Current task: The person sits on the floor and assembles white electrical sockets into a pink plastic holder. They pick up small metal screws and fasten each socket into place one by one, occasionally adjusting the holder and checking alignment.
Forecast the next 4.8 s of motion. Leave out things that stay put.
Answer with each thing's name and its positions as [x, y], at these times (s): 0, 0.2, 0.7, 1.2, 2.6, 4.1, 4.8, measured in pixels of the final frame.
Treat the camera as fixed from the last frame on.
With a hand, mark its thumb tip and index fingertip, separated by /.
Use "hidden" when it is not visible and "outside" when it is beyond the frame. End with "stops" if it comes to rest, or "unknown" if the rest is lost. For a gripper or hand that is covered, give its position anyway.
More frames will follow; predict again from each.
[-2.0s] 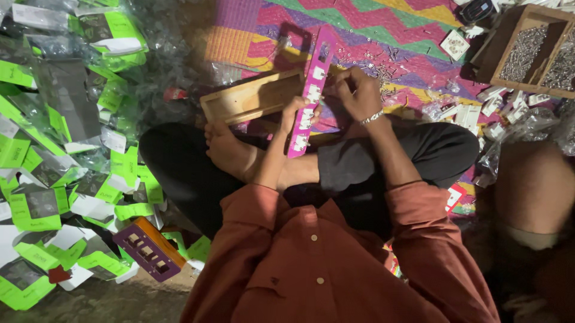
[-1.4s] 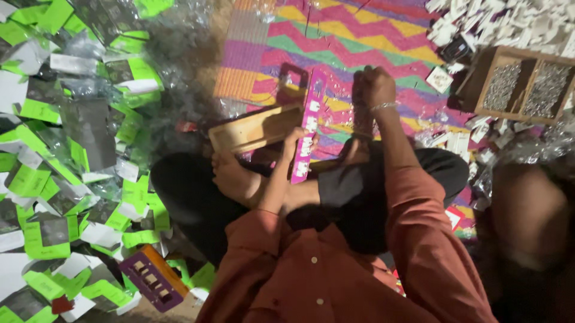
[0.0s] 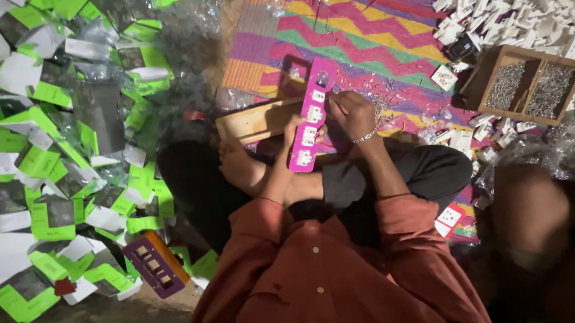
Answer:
left hand: [303, 116]/[320, 112] [304, 115]/[322, 113] [307, 115]/[325, 114] [308, 117]/[325, 113] [312, 117]/[329, 117] stops
right hand: [332, 100]/[334, 96] [328, 102]/[331, 97] [333, 102]/[335, 97] [332, 103]/[334, 100] [335, 103]/[336, 98] [330, 103]/[330, 107] [329, 103]/[330, 107]

